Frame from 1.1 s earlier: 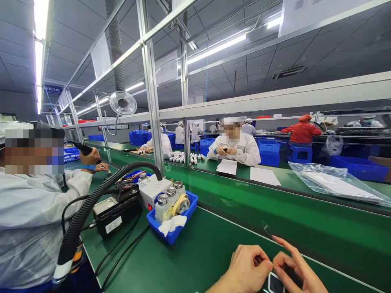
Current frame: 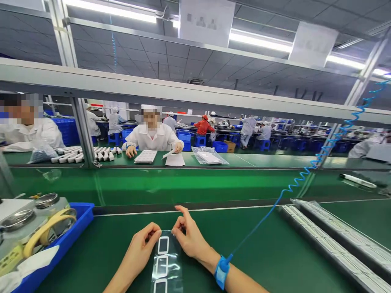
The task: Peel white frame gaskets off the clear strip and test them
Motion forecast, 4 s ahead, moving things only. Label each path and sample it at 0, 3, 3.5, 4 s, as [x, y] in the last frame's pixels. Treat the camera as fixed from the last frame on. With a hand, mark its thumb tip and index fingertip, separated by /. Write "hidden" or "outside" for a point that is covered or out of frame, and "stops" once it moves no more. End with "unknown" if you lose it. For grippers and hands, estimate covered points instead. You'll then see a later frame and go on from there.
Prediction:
clear plastic backing strip: [167, 267] hidden hidden [174, 254]

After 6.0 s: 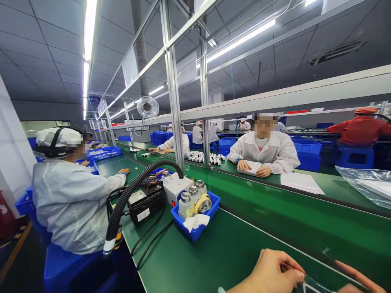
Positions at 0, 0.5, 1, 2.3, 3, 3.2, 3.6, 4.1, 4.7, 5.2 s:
clear plastic backing strip: [315, 287] [314, 284] outside outside outside outside outside outside outside outside
white frame gasket: hidden hidden [331, 258] [366, 268] [360, 269] [359, 269] [361, 269] [361, 270] [360, 274] [359, 275]
left hand: [300, 276]/[306, 274] [303, 281]/[306, 275] [299, 277]/[306, 278] [302, 270]/[307, 270] [307, 269]/[310, 273] [307, 268]/[311, 278] [308, 264]/[307, 269] [305, 261]/[302, 264] [301, 260]/[306, 270] [301, 260]/[308, 273]

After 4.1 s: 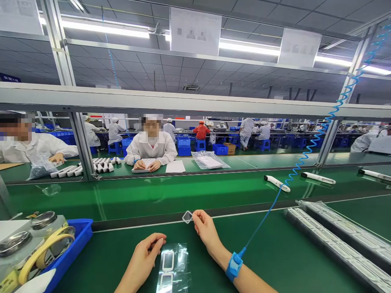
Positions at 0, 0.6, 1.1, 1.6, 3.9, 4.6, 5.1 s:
clear plastic backing strip: [173, 269] [173, 273] [169, 273] outside stops
white frame gasket: [188, 216] [188, 219] [189, 219] [193, 215] hidden [164, 244] [157, 261]

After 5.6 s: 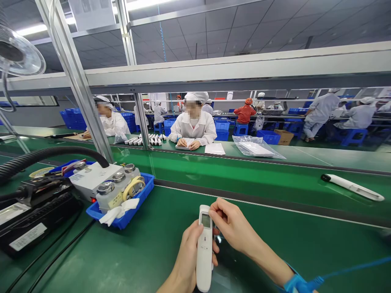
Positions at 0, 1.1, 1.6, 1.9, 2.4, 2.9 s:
clear plastic backing strip: [224, 259] [224, 259] [224, 259] [221, 234] [218, 245] [224, 246]
white frame gasket: [206, 221] [212, 227] hidden hidden hidden hidden
white infrared thermometer: [205, 248] [200, 249] [234, 169] [242, 170] [234, 168] [234, 168]
left hand: [205, 218]/[214, 228] [216, 235]/[221, 239] [206, 205]/[203, 202] [211, 211]/[208, 207] [212, 215]/[209, 210] [213, 215]/[209, 211]
right hand: [210, 208]/[213, 218] [216, 227]/[208, 216] [238, 176]/[244, 178] [243, 178]/[244, 176] [223, 219]/[221, 225] [219, 218]/[219, 225]

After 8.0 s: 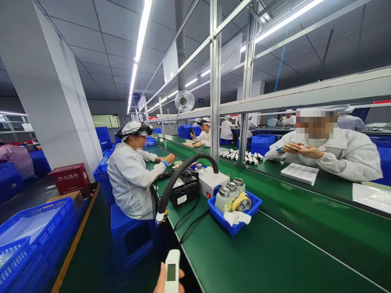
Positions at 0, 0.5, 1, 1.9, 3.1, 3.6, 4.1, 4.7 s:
white infrared thermometer: hidden [155, 248] [249, 270] outside outside outside outside outside

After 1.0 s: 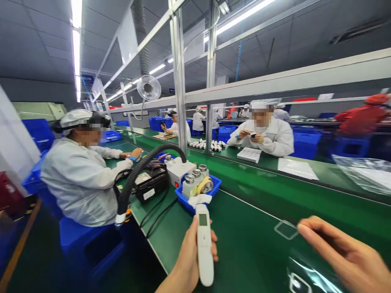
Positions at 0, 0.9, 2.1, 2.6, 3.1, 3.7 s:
clear plastic backing strip: [312, 277] [312, 277] [312, 277] [312, 277] [327, 287] [319, 286]
white frame gasket: hidden [285, 235] [294, 247] hidden hidden hidden
white infrared thermometer: [205, 244] [287, 262] [293, 269] [297, 227] [347, 205] [335, 200]
left hand: [198, 214]/[210, 223] [274, 228]/[296, 260] [296, 250]/[301, 268] [281, 215]/[280, 225] [303, 257]/[297, 267] [302, 251]/[295, 258]

